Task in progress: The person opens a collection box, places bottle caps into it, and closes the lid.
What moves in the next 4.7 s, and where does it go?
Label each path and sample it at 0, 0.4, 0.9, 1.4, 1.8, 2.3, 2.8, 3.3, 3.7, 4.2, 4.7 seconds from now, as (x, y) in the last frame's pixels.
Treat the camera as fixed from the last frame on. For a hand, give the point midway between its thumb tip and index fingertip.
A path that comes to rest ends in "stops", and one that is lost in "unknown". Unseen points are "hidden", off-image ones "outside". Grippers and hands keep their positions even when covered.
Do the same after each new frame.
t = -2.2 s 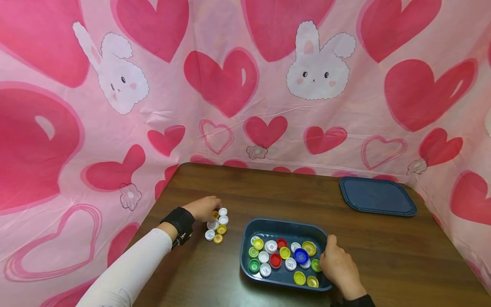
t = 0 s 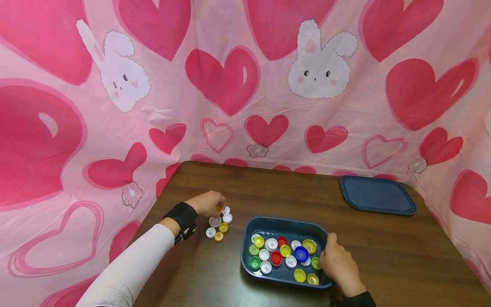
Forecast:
small gold bottle cap: (221, 212) (243, 214) (260, 227) (276, 249) (277, 253) stops
large white bottle cap: (215, 221) (215, 221) (215, 221) (215, 221) (215, 221) (215, 221) (215, 221) (215, 221) (217, 220) (223, 211) (251, 213)
left hand: (217, 216) (241, 222) (260, 236) (277, 258) (280, 256) (245, 223) (219, 217) (216, 224) (216, 225) (224, 213) (251, 219)

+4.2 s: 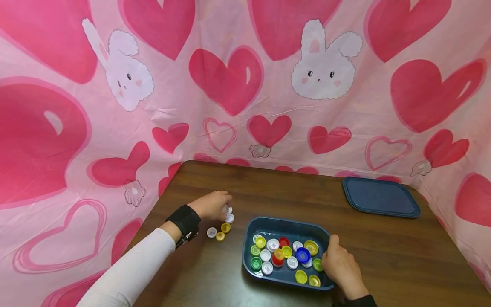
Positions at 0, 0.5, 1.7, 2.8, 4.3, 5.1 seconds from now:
large white bottle cap: (225, 211) (253, 213) (289, 269) (286, 273) stops
white bottle cap: (229, 210) (229, 210) (229, 210) hidden (232, 209) (245, 205)
left hand: (225, 213) (253, 220) (288, 277) (249, 218) (231, 214) (244, 208)

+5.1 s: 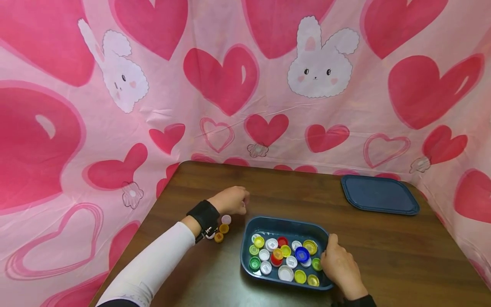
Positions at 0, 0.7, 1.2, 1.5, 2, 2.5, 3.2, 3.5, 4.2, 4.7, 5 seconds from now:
white bottle cap: (243, 206) (282, 238) (292, 260) stops
white bottle cap: (226, 219) (226, 219) (226, 219) (226, 219) (226, 219) (226, 219) (226, 219) (227, 218) (229, 216) (230, 214) (241, 210)
left hand: (242, 210) (282, 250) (291, 268) (291, 274) (289, 254) (270, 229) (234, 212) (232, 215) (231, 223) (230, 220) (241, 216)

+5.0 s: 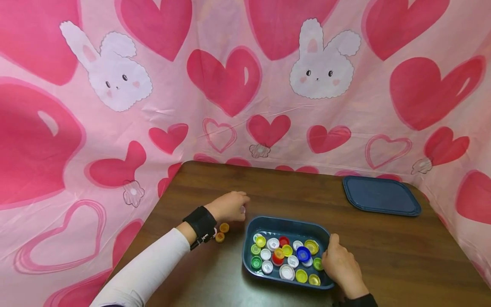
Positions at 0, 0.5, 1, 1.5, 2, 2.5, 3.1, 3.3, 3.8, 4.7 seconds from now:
white bottle cap: (242, 210) (266, 226) (281, 244) (293, 256) stops
white bottle cap: (212, 232) (212, 232) (212, 232) (212, 232) (212, 232) (212, 232) (212, 232) (212, 232) (213, 232) (242, 218)
left hand: (243, 215) (267, 234) (283, 255) (296, 266) (285, 248) (239, 218) (214, 230) (212, 233) (212, 237) (242, 226)

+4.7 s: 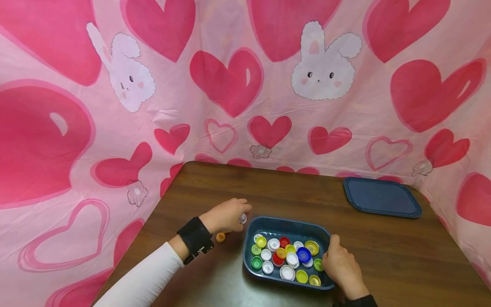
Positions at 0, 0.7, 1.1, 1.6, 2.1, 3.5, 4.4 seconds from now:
white bottle cap: (243, 218) (274, 244) stops
left hand: (243, 226) (271, 255) (275, 257) (262, 237) (233, 220) (230, 229) (288, 253)

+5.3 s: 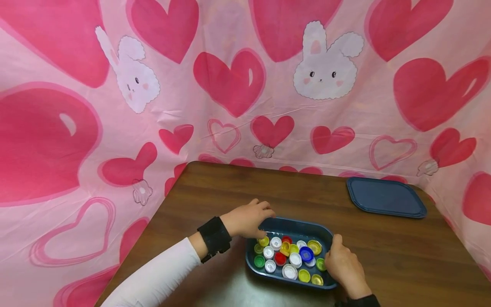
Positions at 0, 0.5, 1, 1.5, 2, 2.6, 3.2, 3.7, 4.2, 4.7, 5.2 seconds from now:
small gold bottle cap: (223, 236) (223, 236) (226, 236) (227, 235) (254, 224) (292, 238) (297, 241) stops
left hand: (268, 230) (238, 226) (230, 239) (225, 242) (254, 233) (291, 250) (295, 250) (280, 236) (262, 222) (255, 228) (252, 230)

